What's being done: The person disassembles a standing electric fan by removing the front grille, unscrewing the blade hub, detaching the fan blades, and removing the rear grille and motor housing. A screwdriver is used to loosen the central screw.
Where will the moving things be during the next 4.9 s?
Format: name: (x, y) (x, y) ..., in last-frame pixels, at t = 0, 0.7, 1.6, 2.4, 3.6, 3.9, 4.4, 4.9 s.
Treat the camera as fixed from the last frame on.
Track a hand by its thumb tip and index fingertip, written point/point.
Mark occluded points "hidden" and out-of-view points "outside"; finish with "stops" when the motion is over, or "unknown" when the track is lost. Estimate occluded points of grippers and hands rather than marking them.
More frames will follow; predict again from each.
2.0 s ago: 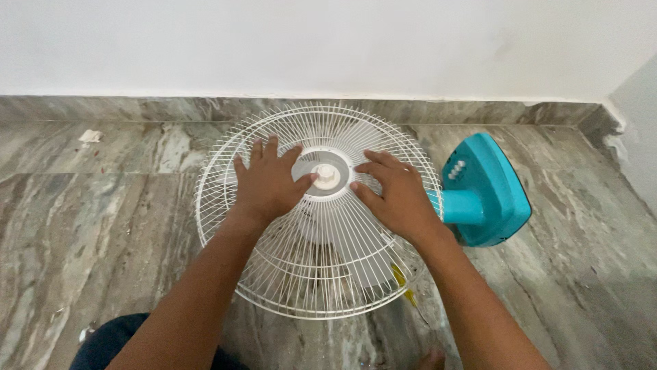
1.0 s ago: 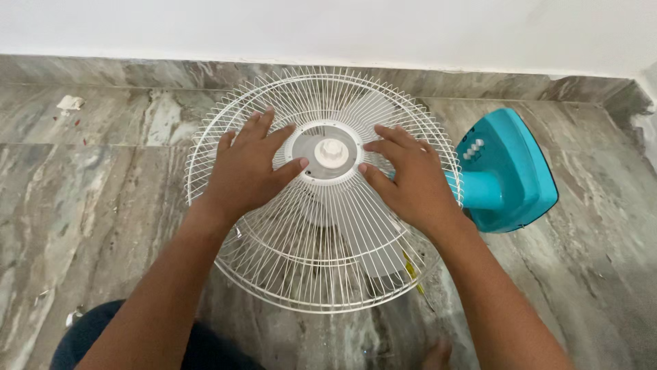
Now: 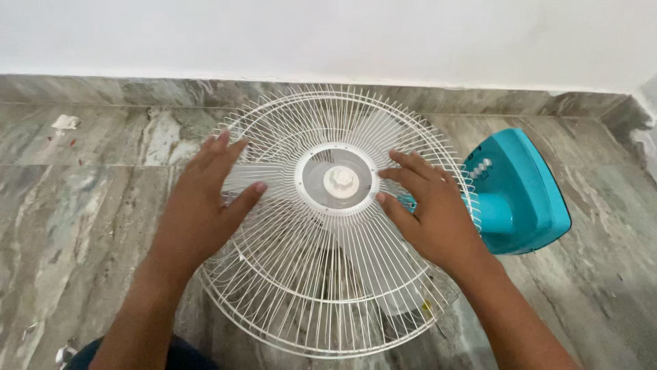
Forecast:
white wire front fan grille: (336, 212) (344, 204) (427, 171) outside (629, 314) stops
left hand: (263, 188)/(242, 144) (217, 270)/(193, 224) (332, 228)/(254, 164) outside outside/(625, 247) outside (527, 225)/(492, 170) (348, 221)/(332, 181)
right hand: (380, 199)/(383, 177) (471, 211)/(489, 180) (649, 203)/(655, 164) outside outside outside (531, 250)/(569, 200) (380, 246)/(403, 194)

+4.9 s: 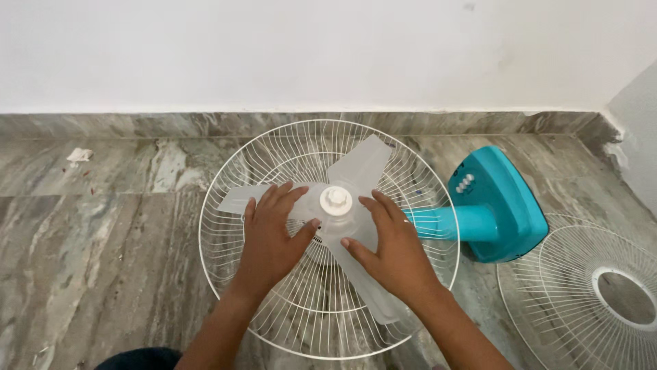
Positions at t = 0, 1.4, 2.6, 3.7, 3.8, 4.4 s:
translucent three-blade fan propeller: (342, 221) (328, 224) (325, 231) stops
left hand: (317, 222)/(304, 189) (311, 219)/(316, 189) (306, 225)/(320, 199) stops
right hand: (345, 243)/(364, 199) (332, 209)/(340, 194) (322, 215)/(335, 202) (325, 214)/(330, 198) (326, 215)/(330, 197) (326, 216)/(339, 202)

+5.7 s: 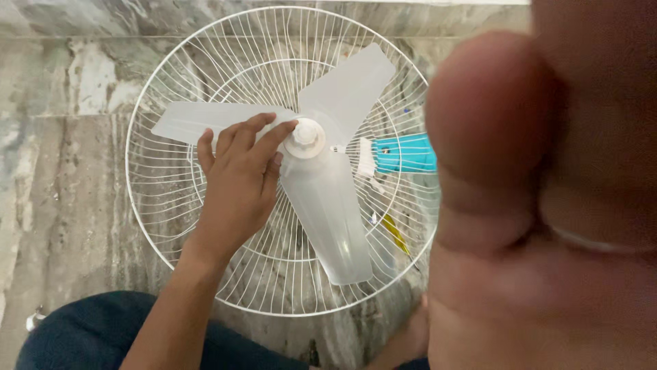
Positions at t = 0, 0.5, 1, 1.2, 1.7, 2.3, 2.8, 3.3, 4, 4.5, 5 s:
translucent three-blade fan propeller: (312, 164) (313, 165) (311, 160) (309, 159) (291, 167) (291, 162) (292, 161) stops
right hand: (602, 126)/outside (597, 99)/outside (565, 29)/outside (552, 17)/outside (283, 146)/(300, 113) (289, 139)/(302, 109) (287, 137)/(300, 111) (293, 139)/(298, 109) (290, 140)/(307, 115) (295, 143)/(305, 113) (293, 140)/(308, 122)

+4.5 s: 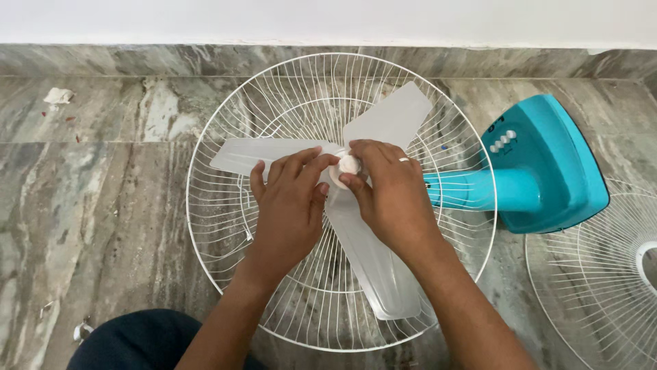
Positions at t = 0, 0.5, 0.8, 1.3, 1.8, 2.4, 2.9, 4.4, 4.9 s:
left hand: (323, 185)/(336, 160) (323, 183)/(339, 157) (323, 185)/(335, 162) (321, 185)/(338, 158) (324, 190)/(335, 150) (331, 192)/(324, 155) (350, 200)/(325, 156) (329, 191)/(324, 168) (337, 195)/(331, 159)
right hand: (342, 178)/(353, 150) (341, 175)/(356, 159) (344, 178)/(351, 158) (338, 181)/(353, 157) (345, 177)/(352, 149) (347, 180)/(339, 147) (343, 180)/(340, 154) (344, 185)/(335, 160) (346, 174)/(337, 146)

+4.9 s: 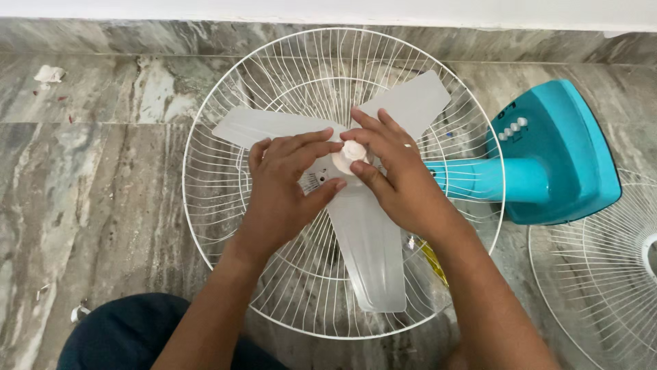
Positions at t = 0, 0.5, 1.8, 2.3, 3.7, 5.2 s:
left hand: (343, 188)/(338, 151) (349, 201)/(338, 145) stops
right hand: (352, 167)/(344, 137) (352, 169)/(349, 140) (337, 170)/(359, 134) (347, 170)/(345, 144) (348, 173)/(348, 143) (344, 174)/(356, 127)

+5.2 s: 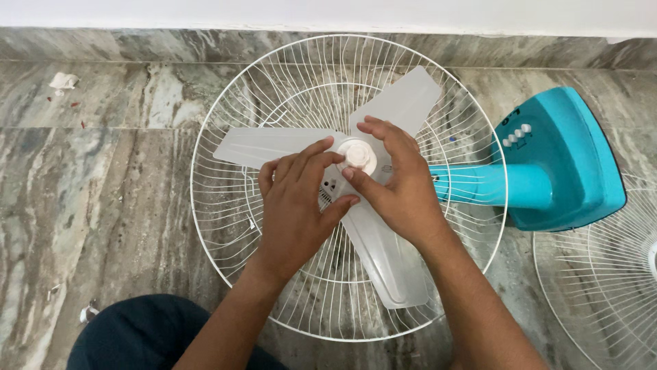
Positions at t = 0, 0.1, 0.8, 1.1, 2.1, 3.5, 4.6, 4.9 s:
right hand: (348, 174)/(361, 128) (351, 176)/(358, 130) (366, 175)/(355, 133) (364, 172)/(354, 141) (356, 175)/(356, 142) (366, 169)/(356, 141) (363, 174)/(356, 141) (367, 167)/(355, 140)

